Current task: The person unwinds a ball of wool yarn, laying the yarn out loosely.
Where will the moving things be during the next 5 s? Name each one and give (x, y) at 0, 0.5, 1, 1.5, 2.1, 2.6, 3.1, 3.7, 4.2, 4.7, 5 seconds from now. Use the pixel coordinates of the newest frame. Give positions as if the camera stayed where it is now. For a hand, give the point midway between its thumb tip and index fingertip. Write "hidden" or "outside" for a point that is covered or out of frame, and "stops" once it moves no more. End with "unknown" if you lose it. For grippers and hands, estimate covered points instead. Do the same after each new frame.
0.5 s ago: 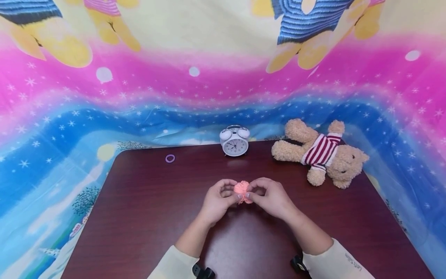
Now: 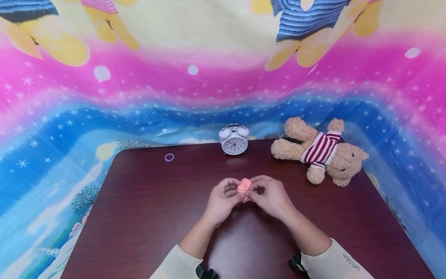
ball of pink yarn: (244, 188) (244, 187) (240, 186) (236, 185) (231, 186) (226, 195) (219, 192) (216, 189) (213, 186) (209, 186) (206, 188)
left hand: (239, 190) (238, 189) (232, 186) (226, 184) (221, 184) (219, 188) (213, 187) (210, 183) (211, 185) (205, 185) (202, 186)
right hand: (245, 192) (247, 191) (248, 191) (249, 188) (254, 193) (264, 184) (265, 191) (263, 196) (265, 198) (274, 192) (285, 186)

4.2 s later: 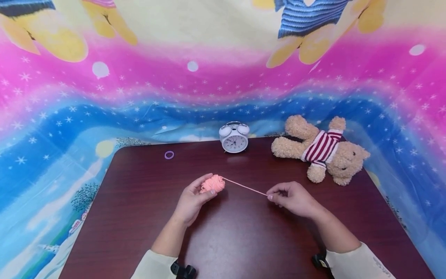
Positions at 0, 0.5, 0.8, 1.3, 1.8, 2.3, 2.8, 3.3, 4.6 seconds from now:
ball of pink yarn: (213, 184) (209, 184) (205, 186) (198, 186) (185, 187) (171, 187) (155, 187) (141, 191) (144, 188)
left hand: (210, 183) (205, 183) (202, 185) (193, 185) (181, 185) (167, 185) (151, 185) (136, 188) (138, 188)
right hand: (265, 197) (274, 190) (286, 185) (306, 178) (323, 175) (336, 174) (348, 178) (365, 183) (343, 191)

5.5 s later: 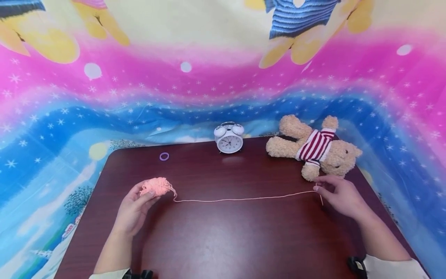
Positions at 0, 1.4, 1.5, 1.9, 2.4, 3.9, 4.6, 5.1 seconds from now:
ball of pink yarn: (157, 187) (189, 188) (194, 189) (201, 191) (207, 190) (192, 182) (188, 181) (182, 181)
left hand: (150, 185) (183, 186) (186, 186) (195, 187) (201, 188) (185, 178) (180, 177) (175, 177)
right hand: (310, 183) (248, 209) (245, 209) (227, 206) (220, 203) (252, 177) (273, 165) (285, 165)

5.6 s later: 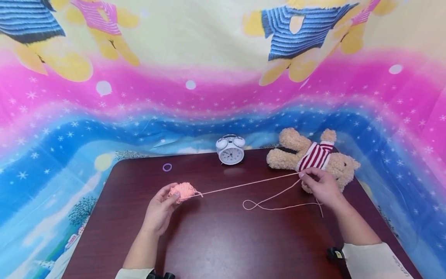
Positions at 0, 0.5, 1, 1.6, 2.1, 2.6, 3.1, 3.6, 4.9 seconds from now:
ball of pink yarn: (183, 191) (176, 192) (168, 192) (162, 193) (157, 194) (163, 193) (169, 192) (175, 193) (194, 194)
left hand: (175, 188) (170, 186) (161, 188) (156, 186) (151, 188) (155, 190) (161, 187) (169, 187) (186, 190)
right hand: (297, 174) (305, 173) (315, 178) (333, 182) (352, 186) (328, 194) (317, 191) (287, 187) (214, 198)

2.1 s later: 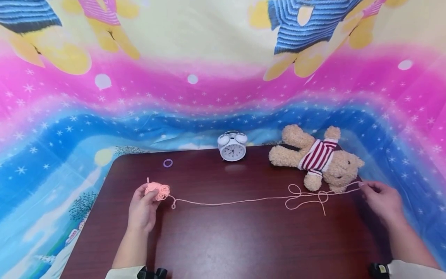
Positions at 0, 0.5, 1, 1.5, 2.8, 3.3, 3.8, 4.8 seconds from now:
ball of pink yarn: (158, 191) (164, 190) (170, 189) (176, 190) (195, 191) (198, 190) (194, 191) (183, 191)
left hand: (151, 185) (156, 186) (161, 184) (170, 184) (187, 187) (190, 186) (187, 186) (176, 185)
right hand: (355, 185) (331, 192) (320, 189) (290, 185) (216, 196) (208, 196) (217, 195) (250, 189)

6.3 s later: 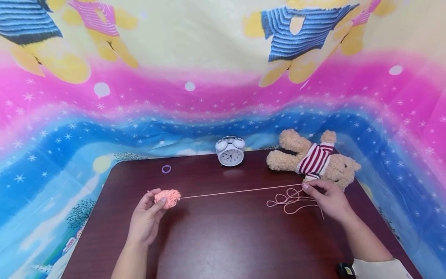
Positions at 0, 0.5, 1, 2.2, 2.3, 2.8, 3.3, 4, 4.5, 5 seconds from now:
ball of pink yarn: (167, 198) (164, 202) (162, 201) (148, 199) (147, 199) (149, 198) (150, 197) (156, 197) (161, 195) (170, 193)
left hand: (161, 193) (158, 195) (154, 196) (138, 195) (138, 195) (139, 194) (141, 194) (147, 193) (153, 190) (162, 189)
right hand: (300, 186) (313, 181) (320, 183) (347, 195) (347, 196) (334, 202) (333, 201) (309, 192) (286, 188) (263, 189)

